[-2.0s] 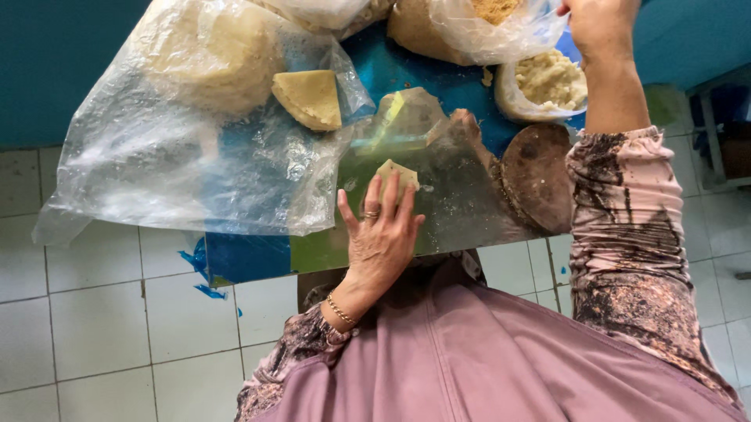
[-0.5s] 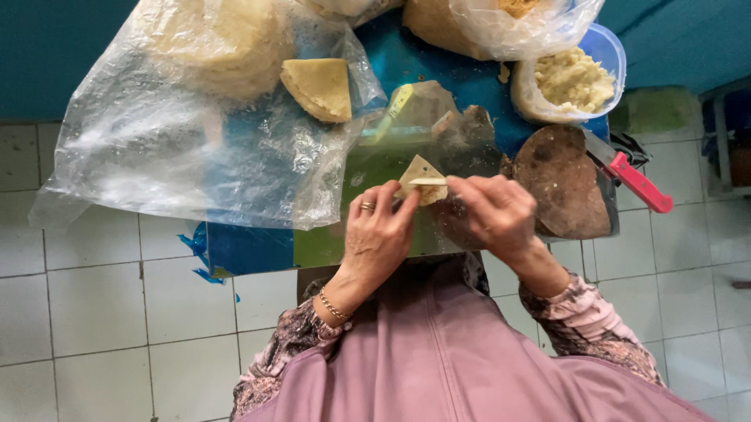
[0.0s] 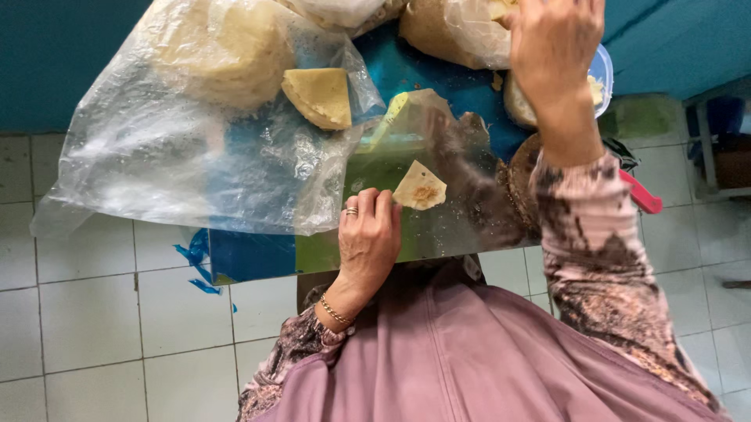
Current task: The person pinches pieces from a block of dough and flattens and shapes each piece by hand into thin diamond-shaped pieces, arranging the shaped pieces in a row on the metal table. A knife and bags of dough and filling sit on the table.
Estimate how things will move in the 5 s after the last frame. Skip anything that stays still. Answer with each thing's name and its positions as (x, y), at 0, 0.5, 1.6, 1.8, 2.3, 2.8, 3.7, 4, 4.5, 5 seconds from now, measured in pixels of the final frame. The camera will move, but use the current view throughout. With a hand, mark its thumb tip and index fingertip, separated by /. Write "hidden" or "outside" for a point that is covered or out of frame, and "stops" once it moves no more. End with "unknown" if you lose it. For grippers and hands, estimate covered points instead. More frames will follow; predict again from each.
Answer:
triangular dough wrapper with filling: (419, 189) (419, 189) (423, 186) (422, 186) (416, 182) (414, 182) (416, 191) (419, 189) (409, 177) hidden
left hand: (395, 208)/(389, 198) (399, 199)/(391, 199) (401, 196)/(392, 198) (408, 196)/(399, 197) (411, 204)/(411, 194) (407, 203)/(407, 202) (409, 205)/(411, 201) (410, 198)/(408, 196) (393, 204)/(399, 188) (317, 166)/(318, 148)
right hand: (516, 7)/outside (549, 138)/(562, 112) (450, 186)/(456, 181) (441, 194)/(447, 189) (429, 211)/(430, 195) (420, 206)/(419, 201) (424, 196)/(428, 192) (424, 203)/(426, 198) (414, 201)/(418, 166) outside

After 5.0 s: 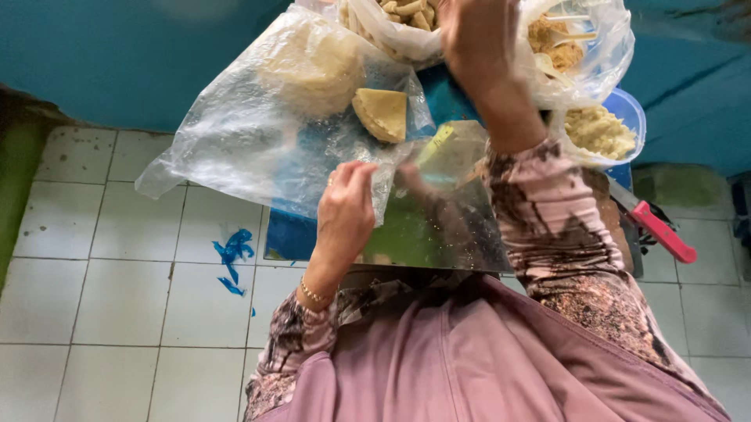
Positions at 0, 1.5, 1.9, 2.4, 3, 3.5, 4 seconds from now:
thin dough wrapper piece: hidden (434, 124) (491, 204) (515, 231) (490, 228) (449, 220) (445, 224)
left hand: (364, 175)/(368, 159) (375, 99)/(368, 90) (365, 95)/(365, 89) (444, 148)/(444, 145) (444, 178)/(443, 169) (451, 232)/(448, 233) (439, 220)/(442, 235)
right hand: (428, 3)/(432, 23) (456, 118)/(451, 117) (513, 204)/(509, 197) (539, 236)/(536, 226) (505, 232)/(507, 224) (465, 239)/(466, 227) (453, 256)/(456, 236)

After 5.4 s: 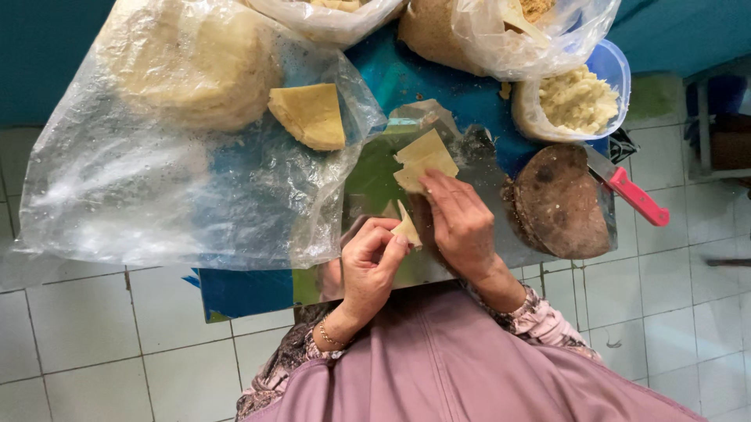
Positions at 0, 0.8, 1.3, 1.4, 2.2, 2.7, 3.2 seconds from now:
thin dough wrapper piece: hidden hidden (458, 205) (469, 190) (427, 190) (422, 193) (418, 193)
thin dough wrapper piece: (406, 226) (409, 223) (414, 226) (404, 232) (403, 238) (404, 239) (416, 245)
left hand: (403, 238)/(404, 249) (405, 235)/(404, 241) (395, 240)/(382, 230) (395, 240)/(383, 231) (397, 243)/(387, 232) (399, 242)/(388, 232) (408, 255)/(399, 245)
right hand: (436, 197)/(427, 176) (425, 235)/(422, 225) (478, 197)/(475, 190) (489, 188)/(491, 182) (415, 214)/(410, 199) (425, 218)/(428, 207) (433, 223)/(424, 206)

